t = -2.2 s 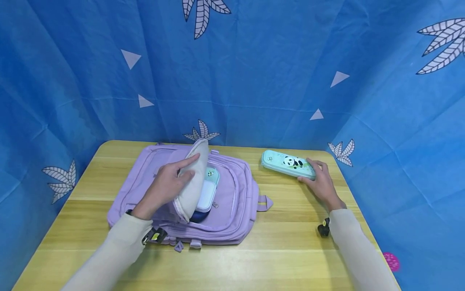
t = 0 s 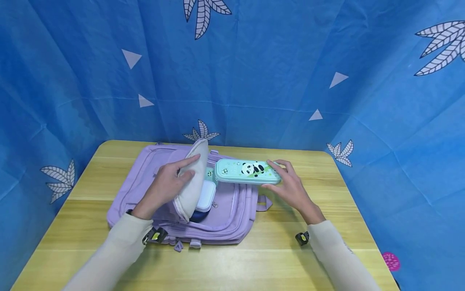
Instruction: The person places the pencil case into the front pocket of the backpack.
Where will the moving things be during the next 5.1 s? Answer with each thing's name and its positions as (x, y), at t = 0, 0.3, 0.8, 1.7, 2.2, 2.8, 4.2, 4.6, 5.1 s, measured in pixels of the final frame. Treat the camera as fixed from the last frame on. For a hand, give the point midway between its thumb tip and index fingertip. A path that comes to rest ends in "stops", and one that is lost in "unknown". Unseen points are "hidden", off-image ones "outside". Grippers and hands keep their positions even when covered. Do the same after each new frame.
mint green panda pencil case: (248, 171) (242, 171) (237, 171) (230, 172) (224, 170) stops
right hand: (266, 173) (260, 174) (255, 172) (246, 173) (237, 172) (232, 169) (233, 170) (238, 169) (243, 169)

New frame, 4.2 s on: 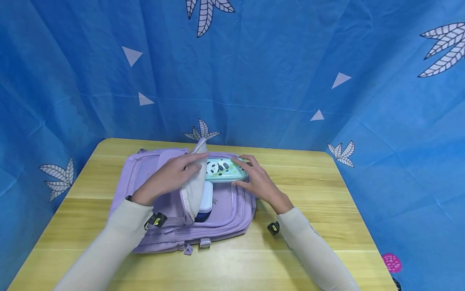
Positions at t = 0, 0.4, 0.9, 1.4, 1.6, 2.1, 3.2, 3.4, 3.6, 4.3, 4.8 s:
right hand: (234, 170) (239, 169) (244, 169) (242, 171) (239, 172) (236, 170) (226, 172) (224, 172) (226, 171) (230, 173) (224, 172)

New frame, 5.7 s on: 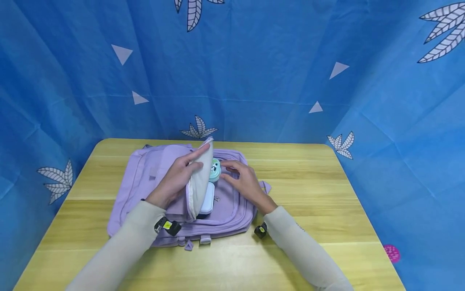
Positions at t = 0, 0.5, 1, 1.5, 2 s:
left hand: (208, 153) (210, 147) (226, 160) (235, 171) unknown
right hand: (222, 169) (235, 167) (249, 163) (255, 153) unknown

